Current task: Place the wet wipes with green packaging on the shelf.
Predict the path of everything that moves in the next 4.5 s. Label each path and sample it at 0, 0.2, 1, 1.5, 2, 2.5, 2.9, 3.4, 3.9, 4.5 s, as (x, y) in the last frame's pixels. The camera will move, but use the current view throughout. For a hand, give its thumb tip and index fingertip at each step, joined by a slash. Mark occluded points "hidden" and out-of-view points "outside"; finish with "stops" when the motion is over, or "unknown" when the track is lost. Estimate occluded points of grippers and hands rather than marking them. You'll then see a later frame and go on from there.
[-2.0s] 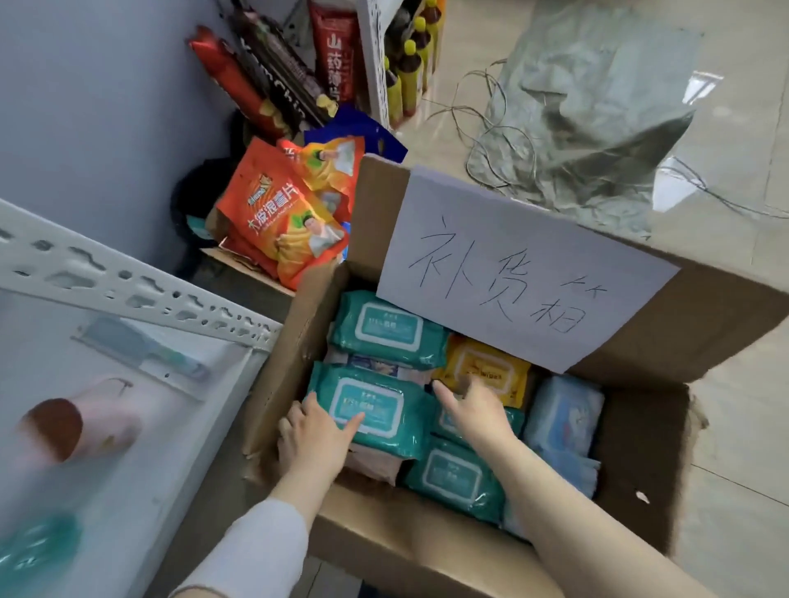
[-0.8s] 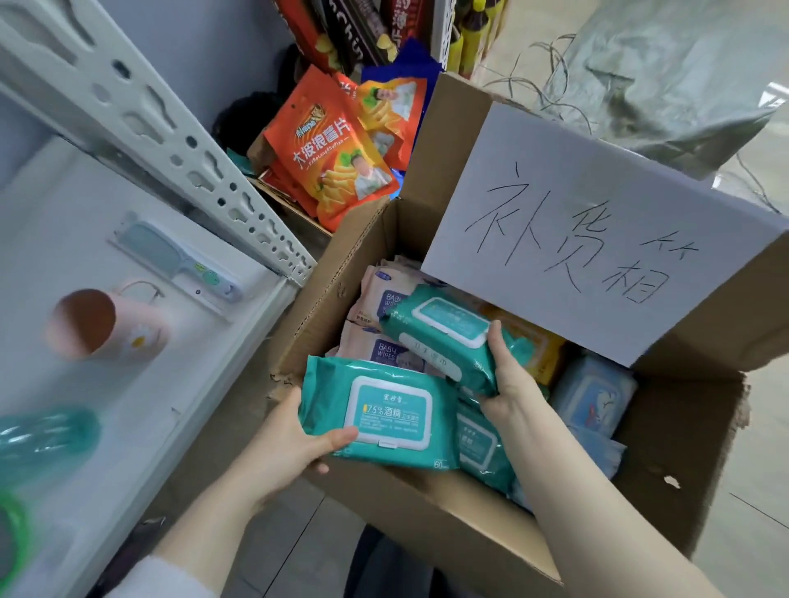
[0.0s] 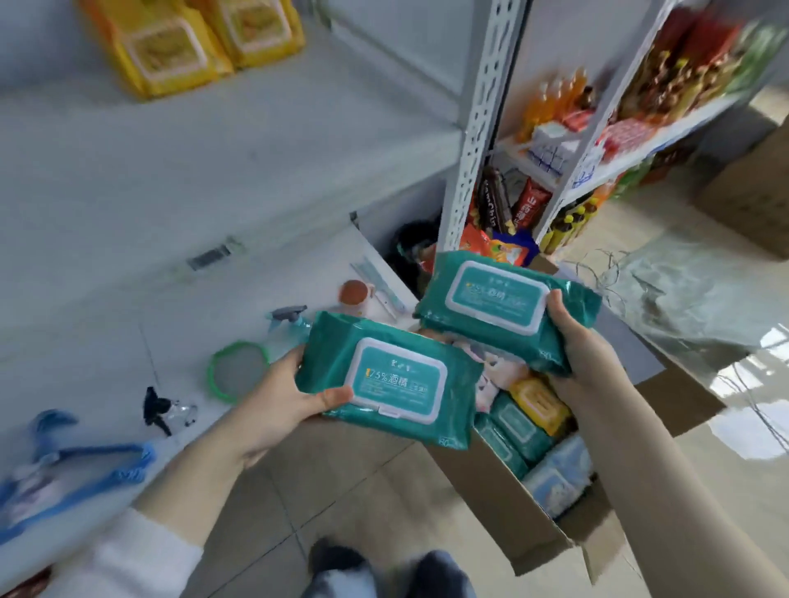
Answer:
green wet wipes pack: (393, 380) (206, 368) outside outside outside outside outside outside outside outside
green wet wipes pack: (503, 306) (384, 229) outside outside outside outside stops
left hand: (357, 401)/(346, 351) (134, 412)/(186, 327) outside outside outside outside outside outside outside outside
right hand: (550, 289)/(525, 297) (433, 205)/(420, 215) outside outside outside outside outside outside outside outside

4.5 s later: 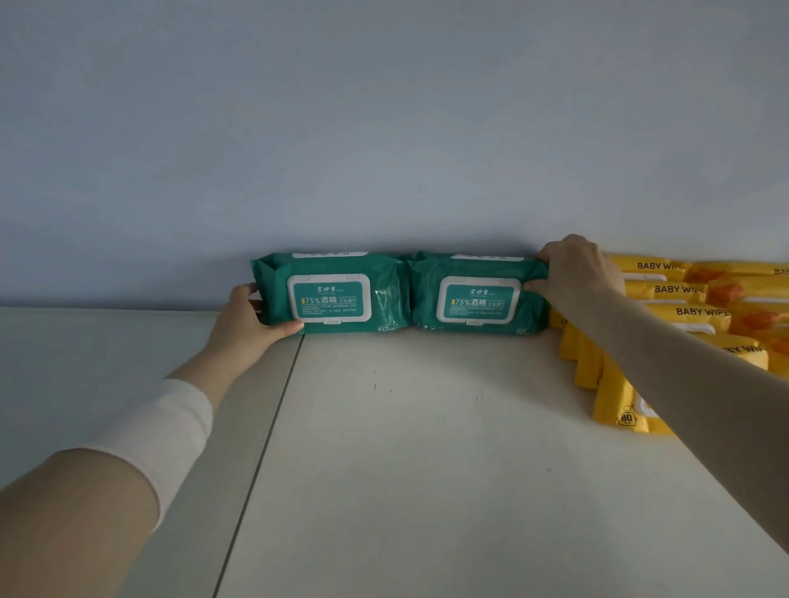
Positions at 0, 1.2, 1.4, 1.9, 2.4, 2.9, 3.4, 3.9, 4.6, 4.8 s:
green wet wipes pack: (330, 295) hidden hidden hidden hidden hidden hidden hidden (352, 283) (352, 283)
green wet wipes pack: (477, 296) hidden hidden hidden hidden hidden hidden hidden (487, 281) (487, 281)

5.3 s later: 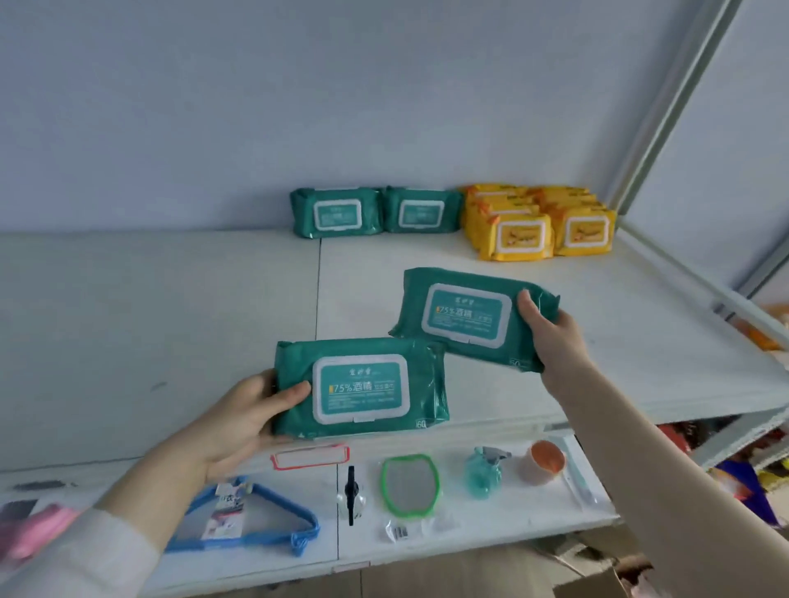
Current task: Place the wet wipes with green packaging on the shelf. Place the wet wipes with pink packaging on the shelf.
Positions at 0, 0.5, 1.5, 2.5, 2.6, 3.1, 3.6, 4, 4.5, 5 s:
green wet wipes pack: (361, 388) (341, 253) (336, 229) (364, 232) stops
green wet wipes pack: (471, 317) (442, 231) (425, 242) (372, 205) stops
pink baby wipes pack: (671, 584) (671, 584) (671, 584) (671, 584) (671, 584) (671, 584) (671, 584) (671, 584) (673, 589) outside
left hand: (310, 408)/(326, 377) (307, 250)/(310, 244) (312, 239)/(300, 227) (500, 291)/(495, 267) (566, 334)/(558, 314) outside outside outside (677, 581)/(650, 548) (680, 596)/(634, 549)
right hand: (518, 291)/(513, 300) (455, 189)/(457, 192) (439, 193)/(450, 186) (544, 311)/(553, 299) (617, 365)/(627, 359) outside outside outside outside outside

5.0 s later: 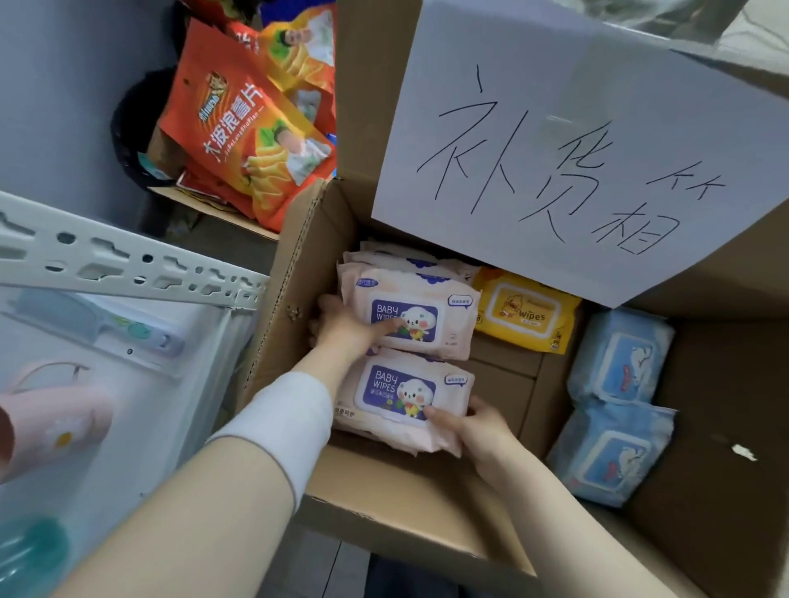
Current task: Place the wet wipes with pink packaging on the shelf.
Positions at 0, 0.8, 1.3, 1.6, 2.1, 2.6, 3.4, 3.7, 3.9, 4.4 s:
pink baby wipes pack: (409, 317) (375, 340) hidden hidden hidden hidden hidden hidden hidden hidden
pink baby wipes pack: (402, 396) (472, 518) hidden hidden hidden hidden hidden hidden hidden hidden
left hand: (404, 316)/(337, 302) (306, 347)/(288, 314) unknown
right hand: (421, 409)/(435, 396) (526, 566)/(499, 494) unknown

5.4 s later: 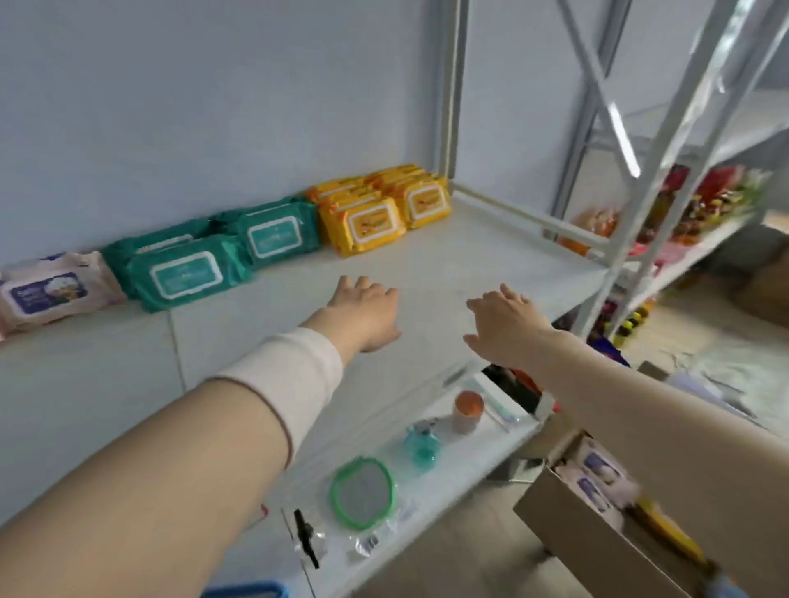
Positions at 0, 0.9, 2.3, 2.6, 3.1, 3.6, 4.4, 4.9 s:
pink baby wipes pack: (604, 470) (604, 470) (650, 499) (664, 492) (694, 452) (693, 427) outside outside
pink baby wipes pack: (588, 494) (588, 494) (624, 526) (651, 545) (733, 558) (787, 584) (228, 449) (152, 330)
left hand: (401, 321)/(391, 291) (684, 484)/(665, 471) (654, 476)/(653, 472) (667, 470)/(663, 467) (689, 423)/(676, 421) (664, 392)/(665, 401) outside outside
right hand: (462, 328)/(470, 300) (781, 554)/outside (645, 532)/(646, 534) (670, 553)/(670, 549) (766, 564)/(747, 574) outside (226, 506)/(260, 445) (153, 342)/(167, 324)

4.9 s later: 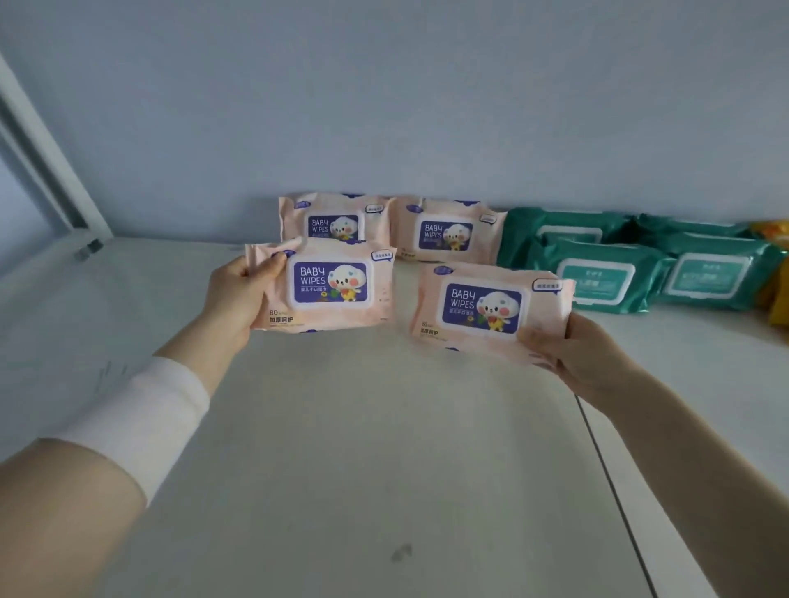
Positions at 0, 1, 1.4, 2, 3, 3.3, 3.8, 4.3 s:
pink baby wipes pack: (325, 285) (334, 240) (306, 228) hidden hidden hidden hidden hidden
pink baby wipes pack: (488, 311) (445, 245) (429, 244) (429, 244) hidden hidden hidden hidden
left hand: (283, 254)/(284, 256) (293, 212)/(292, 209) (398, 219)/(405, 178) outside outside outside outside outside
right hand: (508, 335)/(510, 313) (469, 255)/(510, 228) (477, 261)/(487, 213) outside outside outside outside outside

